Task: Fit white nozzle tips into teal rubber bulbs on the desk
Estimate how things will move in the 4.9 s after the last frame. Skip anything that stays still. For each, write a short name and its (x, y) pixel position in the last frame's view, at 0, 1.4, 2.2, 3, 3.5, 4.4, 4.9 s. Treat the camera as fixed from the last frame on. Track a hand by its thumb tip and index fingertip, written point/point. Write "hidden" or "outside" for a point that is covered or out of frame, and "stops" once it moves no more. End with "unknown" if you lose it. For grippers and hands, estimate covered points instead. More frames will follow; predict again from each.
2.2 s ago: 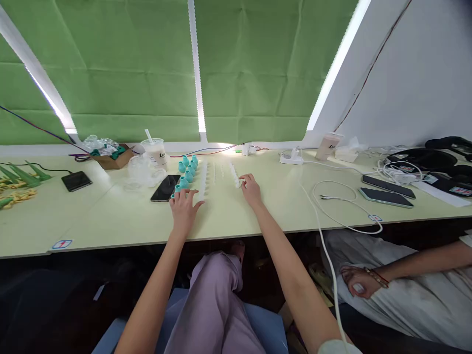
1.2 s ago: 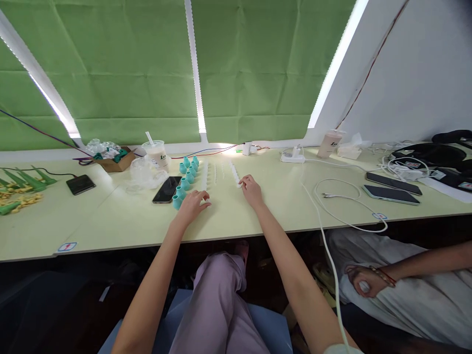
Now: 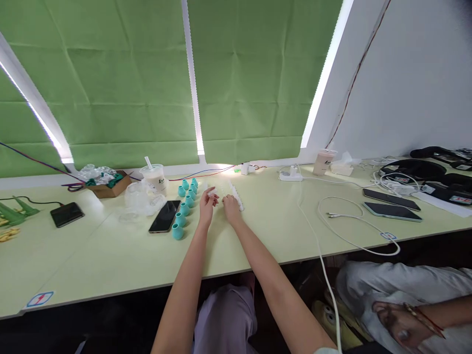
thin clear tube: hidden (213, 208) (230, 189) (221, 195) stops
left hand: (215, 193)/(215, 188) (205, 194)/(207, 191) (219, 196)/(220, 193) stops
right hand: (226, 202)/(223, 204) (214, 210)/(212, 208) (230, 189)/(229, 189) (222, 197)/(219, 196) stops

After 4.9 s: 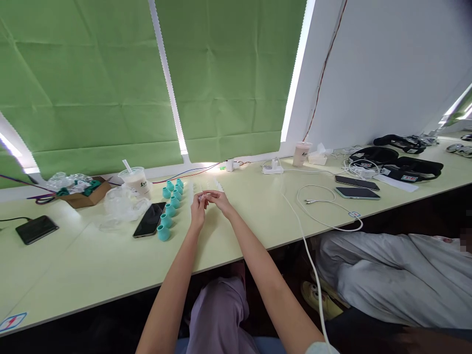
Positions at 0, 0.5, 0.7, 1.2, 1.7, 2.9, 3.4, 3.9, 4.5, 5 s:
white nozzle base: (203, 198) (201, 199) (202, 198) (200, 199) (200, 199) (193, 192) (193, 192) (196, 194) (207, 193) (202, 193)
left hand: (204, 194)/(206, 195) (203, 195)/(203, 198) (204, 196)/(202, 198) (204, 196)/(202, 199) (205, 196)/(205, 198) (196, 192)/(194, 191) (196, 191)/(194, 190) (198, 192)/(196, 190) (209, 194)/(208, 193) (206, 194)/(204, 192)
right hand: (205, 196)/(203, 193) (205, 196)/(203, 195) (206, 195)/(204, 195) (207, 196)/(206, 196) (207, 198)/(206, 198) (242, 187)/(239, 184) (224, 190)/(221, 190) (222, 196)/(223, 195) (228, 205)/(229, 203) (222, 188)/(222, 187)

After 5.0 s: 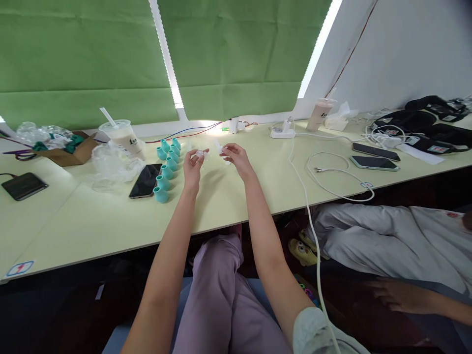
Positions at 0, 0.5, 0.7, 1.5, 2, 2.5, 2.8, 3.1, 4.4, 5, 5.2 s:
white nozzle base: (200, 153) (205, 158) (206, 158) (210, 165) (212, 168) (211, 165) (191, 158) (170, 161) hidden (199, 163) (189, 161)
white nozzle tip: (221, 150) (218, 152) (217, 153) (221, 160) (219, 164) (219, 162) (195, 155) (171, 159) hidden hidden (182, 155)
left hand: (204, 155)/(202, 152) (209, 157)/(205, 156) (211, 159)/(207, 157) (213, 167)/(213, 166) (215, 170)/(213, 170) (212, 167)/(211, 165) (196, 157)/(194, 157) (176, 156)/(172, 156) (182, 174)/(183, 173) (201, 162)/(203, 159) (188, 158)/(189, 156)
right hand: (223, 148)/(223, 148) (218, 152)/(216, 151) (216, 154)/(215, 153) (217, 164)/(217, 161) (217, 170)/(217, 167) (215, 163)/(214, 162) (224, 154)/(223, 154) (218, 161)/(214, 159) (212, 160)/(212, 160) (204, 158)/(206, 162) (206, 161)/(202, 160)

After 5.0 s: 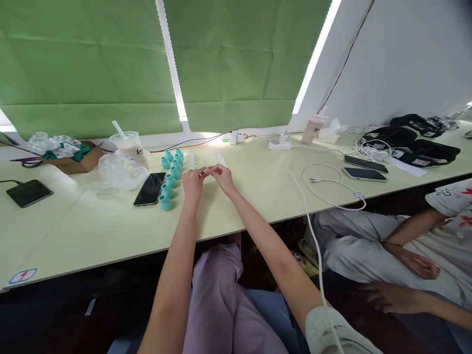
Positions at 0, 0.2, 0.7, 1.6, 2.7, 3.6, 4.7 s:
white nozzle base: (203, 172) (194, 170) (195, 169) (207, 169) (210, 170) stops
white nozzle tip: hidden (196, 169) (197, 168) (209, 167) (213, 169) stops
left hand: (205, 172)/(207, 169) (193, 168)/(194, 165) (196, 168)/(195, 166) (206, 170)/(209, 167) (209, 172)/(213, 167) (208, 173)/(214, 168) (208, 174)/(216, 170)
right hand: (208, 168)/(210, 171) (209, 171)/(206, 170) (203, 164)/(202, 164) (211, 165)/(209, 165) (215, 170)/(214, 169) stops

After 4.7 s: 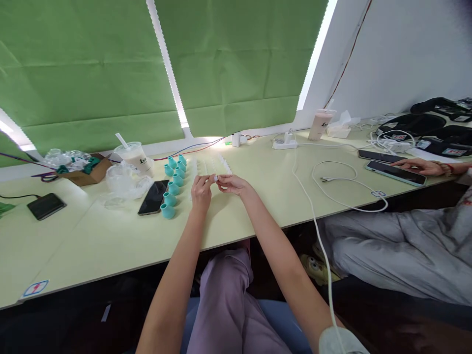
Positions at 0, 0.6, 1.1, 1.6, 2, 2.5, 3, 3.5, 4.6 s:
white nozzle base: (214, 178) (216, 177) (216, 176) (215, 169) (216, 168) (217, 170) (217, 169) (222, 167) (213, 176)
white nozzle tip: (215, 177) (218, 176) (217, 175) (215, 168) (216, 167) (217, 169) (217, 168) (220, 166) (211, 176)
translucent nozzle cap: hidden hidden hidden hidden (196, 197) (196, 197) (196, 194) (204, 173) (205, 179)
left hand: (209, 180)/(216, 176) (211, 179)/(217, 174) (210, 177)/(214, 171) (203, 180)/(202, 169) (189, 198)/(184, 192) (188, 200)/(188, 197) (192, 198)/(191, 193) (200, 170)/(202, 167) (211, 180)/(210, 176)
right hand: (215, 179)/(217, 177) (216, 179)/(217, 173) (217, 175)/(214, 176) (219, 167)/(214, 168) (219, 167)/(214, 167) (219, 167)/(215, 170) (220, 166)/(215, 168) (219, 167)/(218, 167) (216, 175)/(214, 173)

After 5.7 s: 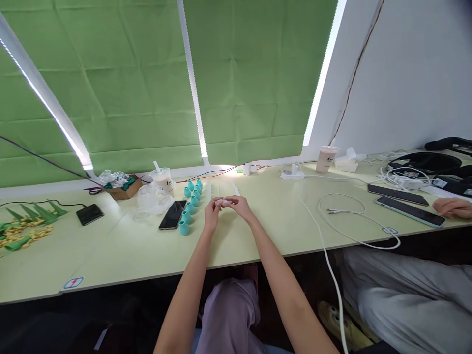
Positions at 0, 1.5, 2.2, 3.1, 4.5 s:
teal rubber bulb: (184, 228) (223, 200) (223, 203) (223, 207) (233, 194)
white nozzle base: (225, 203) (232, 194) (231, 201) (230, 205) (233, 187)
translucent nozzle cap: (221, 203) (230, 194) (234, 200) (232, 203) (232, 181)
left hand: (222, 201)/(223, 199) (224, 203)/(224, 200) (228, 205)/(225, 201) (229, 207)/(229, 207) (219, 196)/(213, 187)
right hand: (224, 204)/(223, 200) (230, 196)/(229, 193) (230, 204)/(229, 200) (230, 207)/(228, 204) (230, 194)/(229, 191)

